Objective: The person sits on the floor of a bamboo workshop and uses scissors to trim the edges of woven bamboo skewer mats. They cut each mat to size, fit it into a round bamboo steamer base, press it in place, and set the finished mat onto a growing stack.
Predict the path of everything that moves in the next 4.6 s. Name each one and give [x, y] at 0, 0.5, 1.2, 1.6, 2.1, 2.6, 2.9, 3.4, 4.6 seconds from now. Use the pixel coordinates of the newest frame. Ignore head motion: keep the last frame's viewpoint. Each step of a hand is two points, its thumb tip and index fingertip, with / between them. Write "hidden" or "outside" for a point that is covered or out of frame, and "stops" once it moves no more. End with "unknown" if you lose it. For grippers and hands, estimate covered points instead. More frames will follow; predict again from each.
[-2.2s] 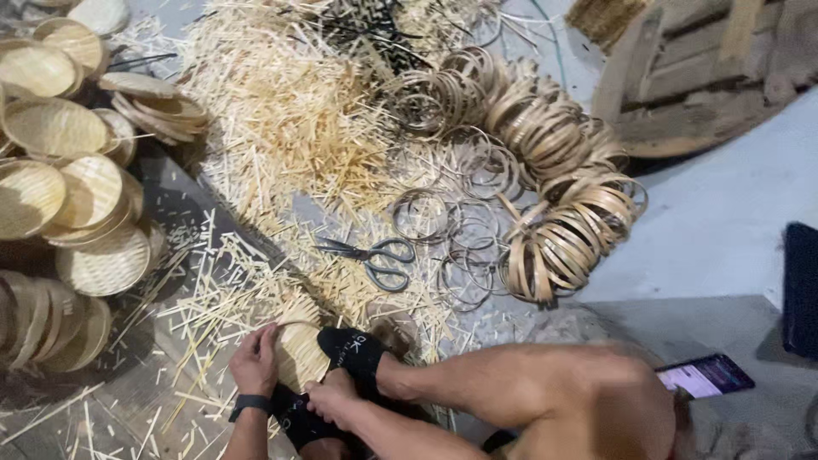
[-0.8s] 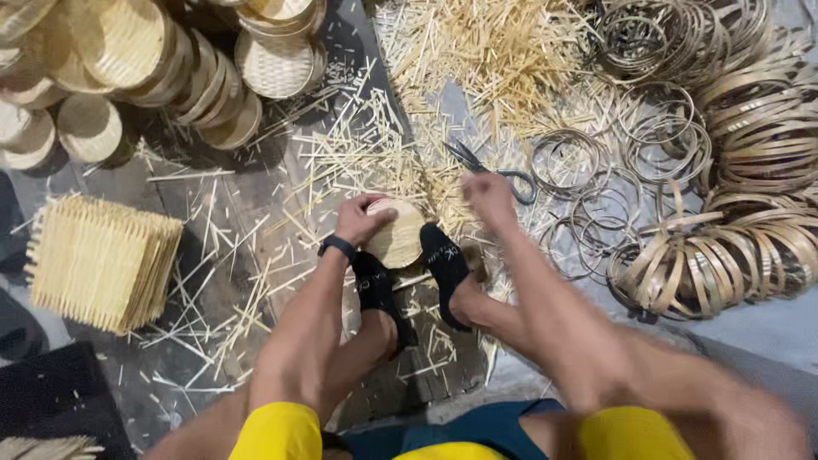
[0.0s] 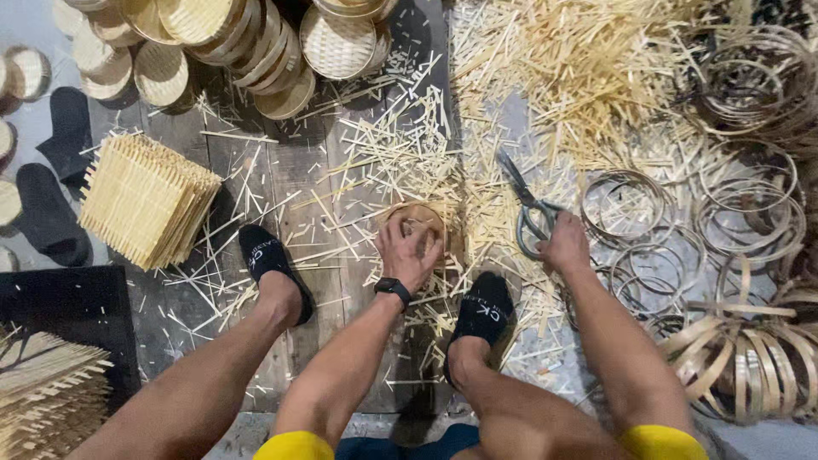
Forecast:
large metal scissors: [530, 206] [509, 240] [511, 250] [496, 242] [495, 246] [490, 248] [482, 240] [488, 240] [487, 229]
left hand: [442, 245]/[431, 224] [434, 262]/[429, 227] [403, 257]/[423, 233] [402, 260]/[421, 243] [422, 259]/[411, 228] [435, 252]/[420, 223] [440, 248]/[421, 222] [434, 258]/[427, 231] [409, 259]/[427, 230]
right hand: [534, 242]/[557, 214] [495, 257]/[511, 266] [479, 266]/[481, 281] [475, 266]/[487, 276] [491, 275]/[513, 277] [504, 262]/[520, 249] [492, 259]/[516, 248] [493, 251]/[520, 238] [504, 240]/[518, 230]

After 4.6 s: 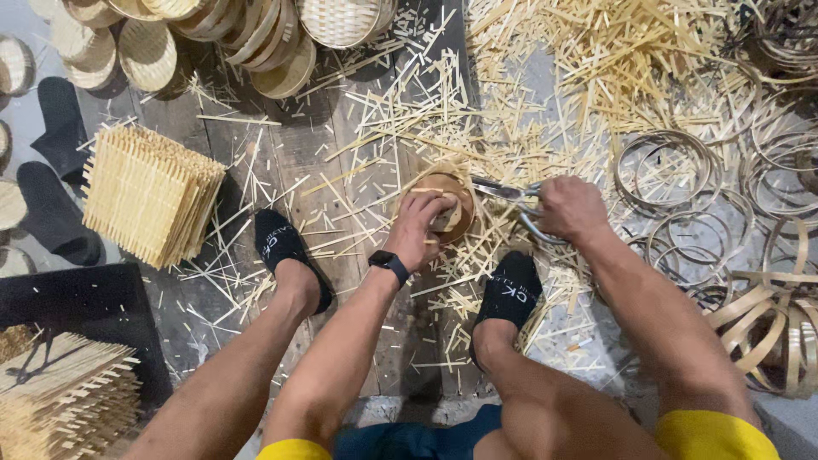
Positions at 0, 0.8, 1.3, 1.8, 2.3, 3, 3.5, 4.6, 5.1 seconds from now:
large metal scissors: [516, 197] [501, 198] [512, 199] [513, 201] [534, 191] [563, 176] stops
round wooden mold with block handle: [442, 208] [443, 212] [440, 215] [441, 214] [443, 216] [454, 241] [450, 223] [467, 233] [501, 227]
woven bamboo mat: [444, 199] [444, 204] [444, 208] [441, 209] [443, 211] [447, 222] [449, 228] [450, 222] [328, 42]
thin bamboo ring: [440, 207] [440, 212] [439, 212] [437, 212] [442, 214] [454, 228] [449, 225] [450, 222] [328, 42]
left hand: [433, 235]/[452, 203] [439, 243]/[454, 220] [446, 235]/[437, 194] [437, 235]/[443, 195] [448, 241]/[445, 193] [453, 206]/[451, 197] [419, 235]/[427, 229] [447, 205]/[449, 202] [288, 87]/[311, 72]
right hand: [535, 208]/[550, 197] [531, 213]/[543, 194] [535, 214]/[550, 202] [528, 211]/[549, 199] [539, 209]/[559, 203] [479, 223]/[483, 218] [481, 234]/[481, 239] [464, 234]/[473, 224] [525, 230]/[499, 227]

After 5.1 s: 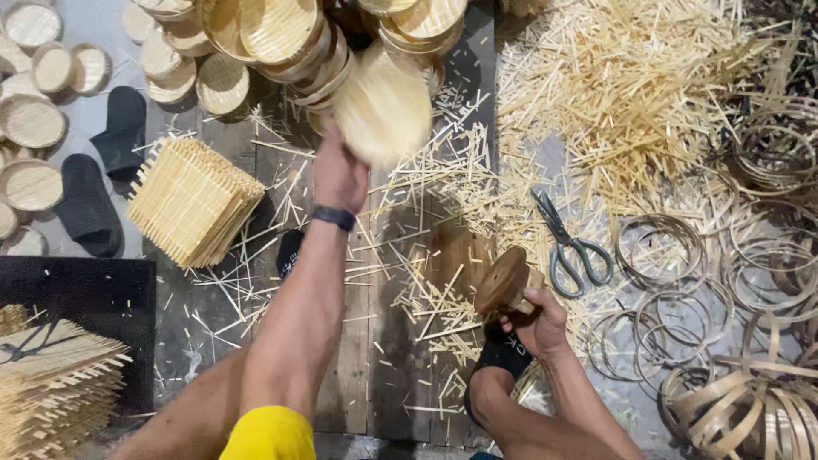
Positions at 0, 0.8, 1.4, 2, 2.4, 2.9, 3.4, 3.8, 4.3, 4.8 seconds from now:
round wooden mold with block handle: [509, 284] [437, 266] [433, 262] hidden hidden hidden hidden hidden hidden hidden
woven bamboo mat: [188, 201] [188, 201] [181, 192] [424, 265] [425, 269] [428, 278] stops
thin bamboo ring: hidden hidden hidden hidden hidden hidden [713, 322] [715, 343] [650, 342] hidden
left hand: [341, 135]/[361, 125] [345, 217]/[337, 206] [162, 201]/[161, 194] [422, 313]/[419, 289] [398, 272]/[393, 266] [373, 259]/[346, 244] [406, 257]/[389, 230] [418, 277]/[407, 255] [611, 322]/[619, 310] [668, 346]/[658, 330]
right hand: [530, 290]/[506, 284] [459, 273]/[465, 261] [464, 277]/[460, 276] [458, 267]/[467, 269] [453, 267]/[464, 269] [628, 281]/[642, 275] [690, 328]/[694, 327] [739, 349]/[733, 347] [671, 390]/[665, 383] outside

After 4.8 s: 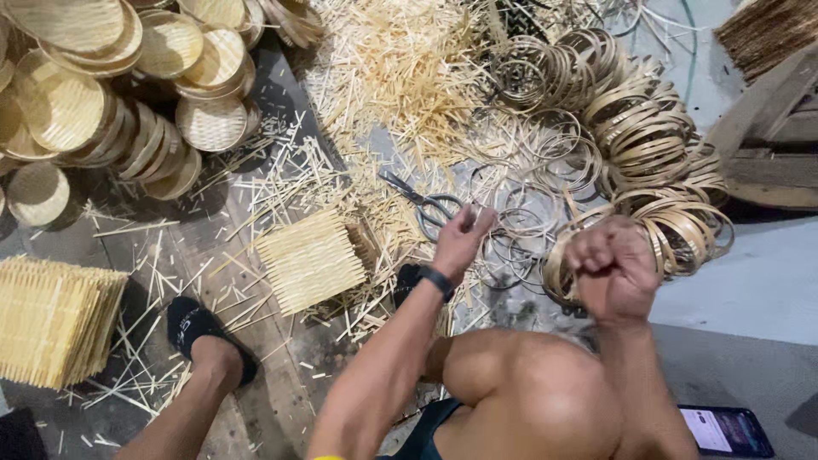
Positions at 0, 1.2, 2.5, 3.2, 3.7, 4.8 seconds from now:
woven bamboo mat: [309, 261] [309, 261] [323, 246] [322, 247] [320, 247] [334, 250]
thin bamboo ring: hidden [334, 224] [328, 249] [327, 250] [327, 252] [334, 254]
left hand: [489, 207]/[486, 204] [298, 196]/[336, 230] [296, 259]/[290, 255] [302, 263]/[292, 259] [294, 255]/[290, 259] [318, 221]/[318, 222]
right hand: [621, 236]/[610, 236] [327, 219]/[334, 196] [350, 232]/[353, 224] [350, 230]/[354, 227] [347, 231]/[352, 225] [334, 278]/[341, 288]

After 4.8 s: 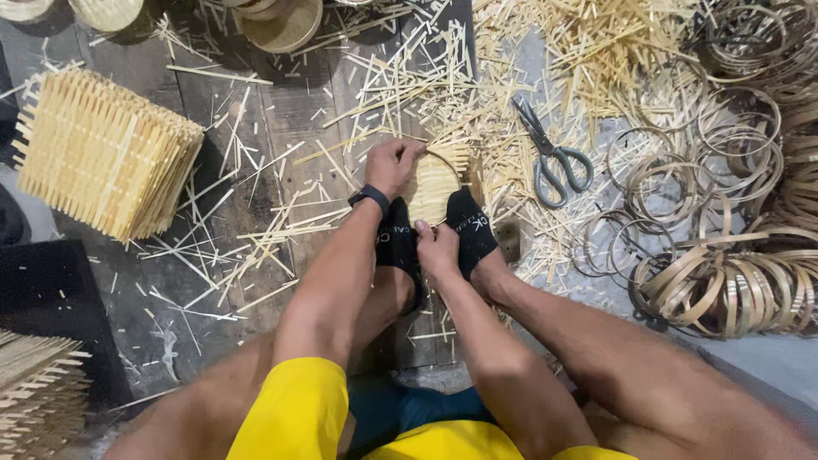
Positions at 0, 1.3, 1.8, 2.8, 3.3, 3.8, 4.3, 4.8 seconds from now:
large metal scissors: [550, 152] [550, 152] [532, 156] [492, 194] [482, 180] [489, 179] [478, 171] [487, 178]
round wooden mold with block handle: hidden [442, 173] [427, 188] [432, 182] [437, 191] [436, 192] [426, 185] [430, 185]
woven bamboo mat: [429, 187] [447, 184] [428, 178] [432, 173] [438, 181] [435, 183] stops
left hand: [421, 145]/[418, 145] [437, 202]/[440, 202] [444, 198]/[404, 157] [432, 207]/[420, 167] [430, 215]/[434, 175] [420, 201]/[445, 180] [493, 240]/[516, 229] [461, 192]/[425, 163]
right hand: [417, 215]/[419, 227] [601, 175]/[608, 168] [537, 198]/[549, 169] [495, 212]/[514, 197] [498, 196]/[515, 180] [509, 193]/[518, 181] [507, 176]/[516, 170] [495, 196]/[523, 180]

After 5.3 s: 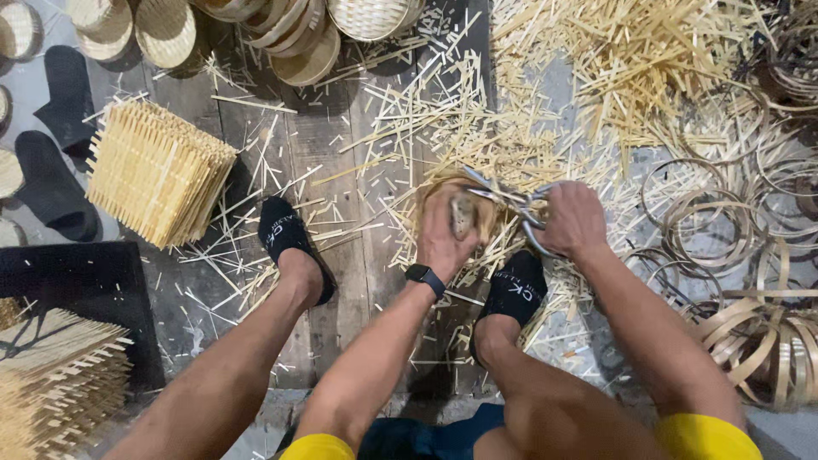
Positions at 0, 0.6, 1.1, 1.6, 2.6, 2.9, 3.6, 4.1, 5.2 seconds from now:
large metal scissors: [516, 202] [523, 208] [518, 209] [516, 206] [575, 182] stops
round wooden mold with block handle: [460, 215] [458, 219] [451, 216] [454, 216] [469, 238] [469, 238] [457, 227] [464, 231] [475, 235]
woven bamboo mat: [458, 207] [457, 215] [451, 215] [453, 213] [462, 217] [460, 220] [457, 227] [463, 210] hidden
thin bamboo ring: [455, 213] [454, 217] [450, 218] [450, 218] [459, 220] [468, 231] [457, 226] [463, 210] hidden
left hand: [472, 228]/[452, 189] [449, 238]/[456, 198] [472, 245]/[470, 206] [464, 248]/[473, 210] [444, 197]/[443, 187] [452, 210]/[452, 200] [432, 234]/[436, 236] [452, 202]/[449, 192] [484, 226]/[492, 196]
right hand: [530, 222]/[555, 200] [542, 223]/[558, 211] [537, 223]/[554, 207] [527, 225]/[552, 203] [555, 223]/[585, 198] [487, 220]/[492, 219] [484, 240]/[481, 241] [479, 219]/[476, 237] [477, 239]/[489, 193]

